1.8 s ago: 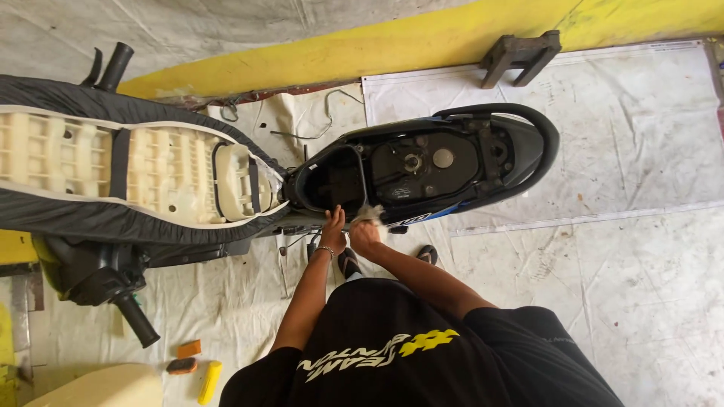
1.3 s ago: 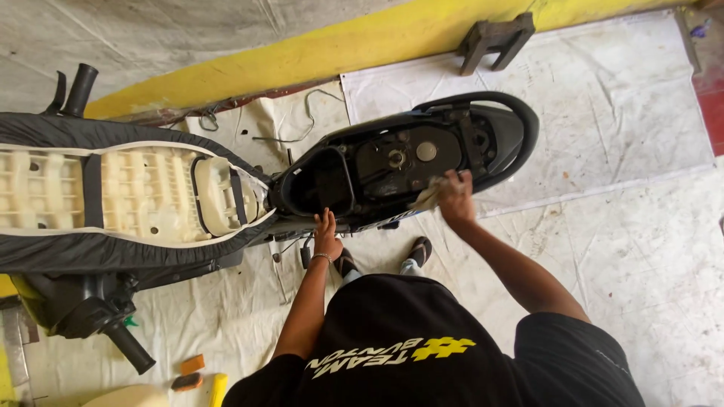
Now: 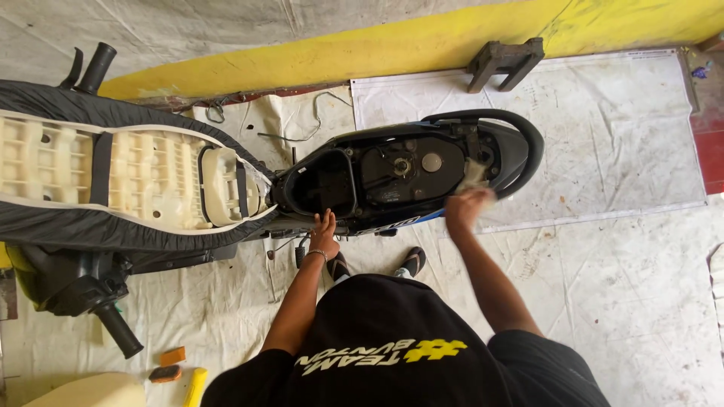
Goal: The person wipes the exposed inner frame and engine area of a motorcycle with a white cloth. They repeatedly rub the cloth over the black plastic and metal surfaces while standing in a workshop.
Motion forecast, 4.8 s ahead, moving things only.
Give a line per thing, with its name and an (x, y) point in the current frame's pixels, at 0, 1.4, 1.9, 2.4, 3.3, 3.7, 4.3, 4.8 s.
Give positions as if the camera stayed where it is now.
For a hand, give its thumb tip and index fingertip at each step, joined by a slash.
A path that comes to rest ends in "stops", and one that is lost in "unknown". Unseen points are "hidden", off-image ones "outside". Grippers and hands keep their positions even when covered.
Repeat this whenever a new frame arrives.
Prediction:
white cleaning cloth: (473, 177) (402, 205) (385, 204) (454, 191) (436, 193) (444, 195) (402, 213) (442, 186)
right hand: (457, 197)/(465, 187) (380, 223)/(389, 207) (405, 216)/(390, 209) (418, 202)/(435, 191) (445, 198)/(433, 191) (405, 210)/(411, 197) (417, 213)/(406, 205) (423, 204)/(442, 193)

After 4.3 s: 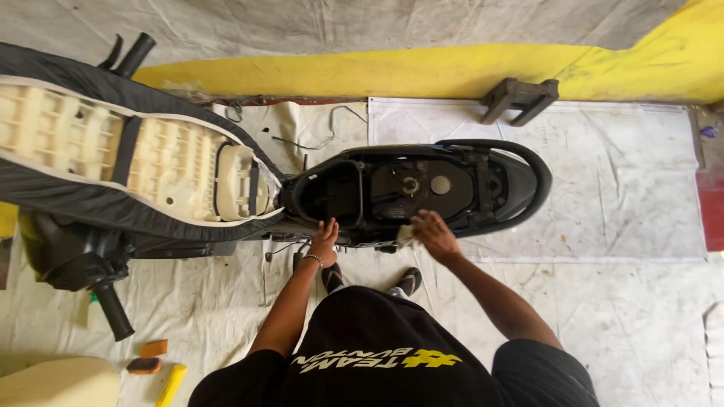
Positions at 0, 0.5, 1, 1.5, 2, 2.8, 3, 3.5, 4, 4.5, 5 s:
white cleaning cloth: (407, 233) (449, 212) (375, 231) (457, 212) (360, 229) (378, 219) (360, 220) (475, 202) (357, 236) (426, 235) (435, 225)
right hand: (422, 235)/(411, 226) (428, 227)/(448, 219) (399, 244)/(381, 228) (431, 223)/(456, 213) (377, 246)/(364, 228) (379, 239)/(391, 222) (372, 243)/(360, 226) (454, 211)/(470, 203) (362, 246)/(353, 234) (440, 239)/(440, 228) (401, 241)/(411, 222)

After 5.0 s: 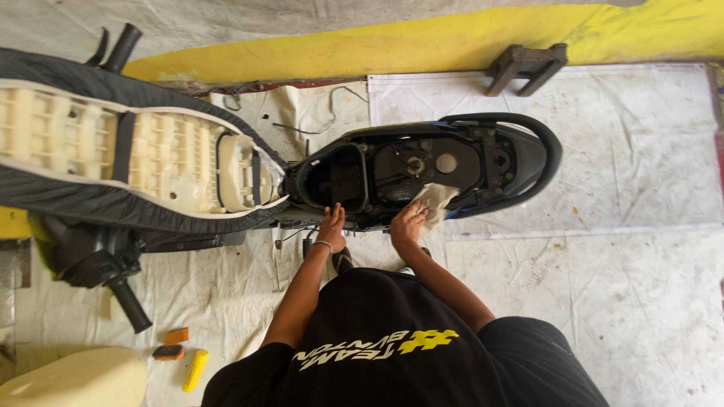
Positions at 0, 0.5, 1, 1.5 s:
white cleaning cloth: (436, 201) (374, 205) (435, 205) (365, 211)
right hand: (402, 219)/(411, 200) (371, 231)/(361, 216) (440, 218)/(435, 207) (358, 236)/(360, 225)

